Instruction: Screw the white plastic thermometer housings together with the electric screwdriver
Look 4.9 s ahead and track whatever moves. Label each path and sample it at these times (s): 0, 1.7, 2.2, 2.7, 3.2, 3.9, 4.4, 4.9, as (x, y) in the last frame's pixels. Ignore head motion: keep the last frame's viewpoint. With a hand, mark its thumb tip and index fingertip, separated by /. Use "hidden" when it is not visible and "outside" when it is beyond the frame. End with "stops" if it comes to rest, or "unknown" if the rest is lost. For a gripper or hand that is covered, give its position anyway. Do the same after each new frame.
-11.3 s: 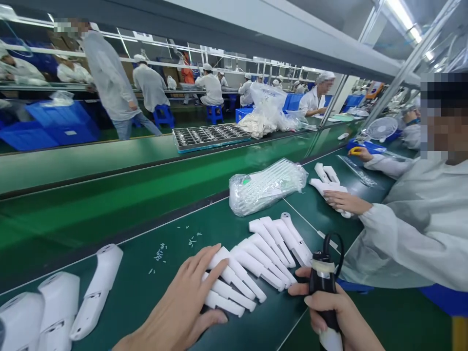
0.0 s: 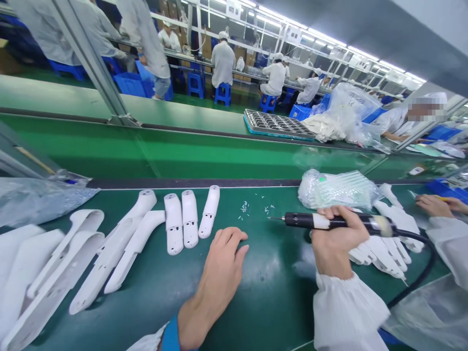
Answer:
black electric screwdriver: (338, 223) (370, 278) (353, 281) (331, 285) (322, 289) (334, 220) (338, 228) (342, 253)
white plastic thermometer housing: (209, 212) hidden (240, 248) (243, 251) (241, 253) (239, 248) (244, 257) (244, 257)
right hand: (340, 204)/(343, 213) (399, 258)/(395, 262) unknown

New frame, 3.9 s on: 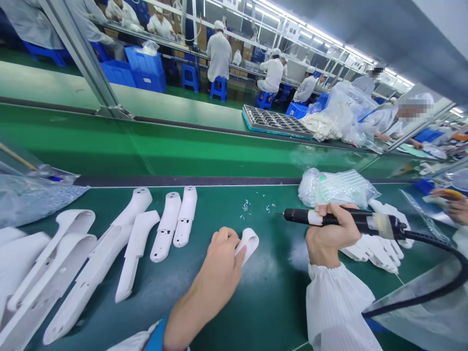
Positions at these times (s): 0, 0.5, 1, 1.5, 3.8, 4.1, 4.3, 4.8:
black electric screwdriver: (340, 219) (345, 227) (352, 253) (352, 258) (366, 269) (360, 271) (406, 285) hidden
white plastic thermometer housing: (245, 248) (251, 257) (251, 257) (251, 257) (251, 257) (251, 257) (244, 235) (245, 253)
left hand: (242, 240)/(241, 254) (248, 240)/(249, 232) (250, 236)/(257, 247) (261, 242)/(255, 253) unknown
right hand: (334, 205)/(343, 211) (344, 215)/(354, 218) (363, 244)/(368, 239) (363, 248)/(369, 243) (392, 251)/(389, 253) (389, 253)/(386, 257) (407, 265)/(414, 267) unknown

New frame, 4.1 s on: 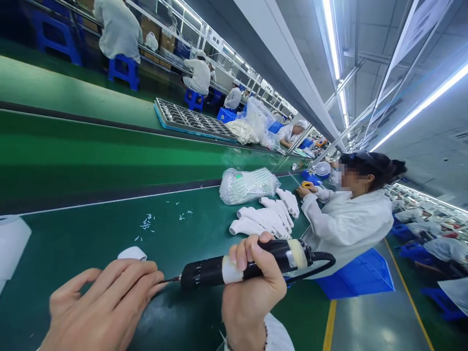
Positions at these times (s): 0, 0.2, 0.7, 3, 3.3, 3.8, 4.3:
black electric screwdriver: (245, 265) (275, 262) hidden (262, 251) (220, 225) (233, 237) (234, 250)
white plastic thermometer housing: (132, 257) (119, 278) (81, 323) (213, 272) stops
right hand: (262, 240)/(265, 243) (273, 245)/(281, 244) unknown

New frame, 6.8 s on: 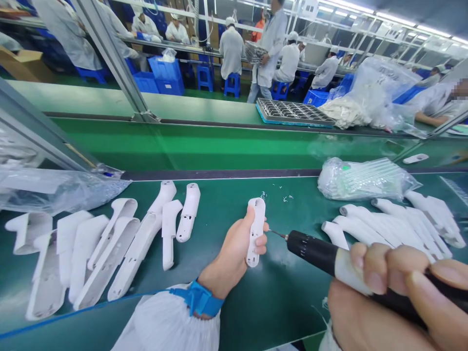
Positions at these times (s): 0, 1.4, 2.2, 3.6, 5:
black electric screwdriver: (373, 276) (357, 237) (351, 232) hidden (371, 263)
white plastic thermometer housing: (255, 232) (224, 208) (223, 205) (249, 230) (234, 225)
left hand: (257, 202)/(268, 220) (230, 220)/(231, 211) (258, 220)/(262, 216) (250, 204)/(259, 217) (230, 223)/(227, 220)
right hand: (393, 284)/(434, 283) (343, 218)/(359, 224) (351, 219)/(365, 219) unknown

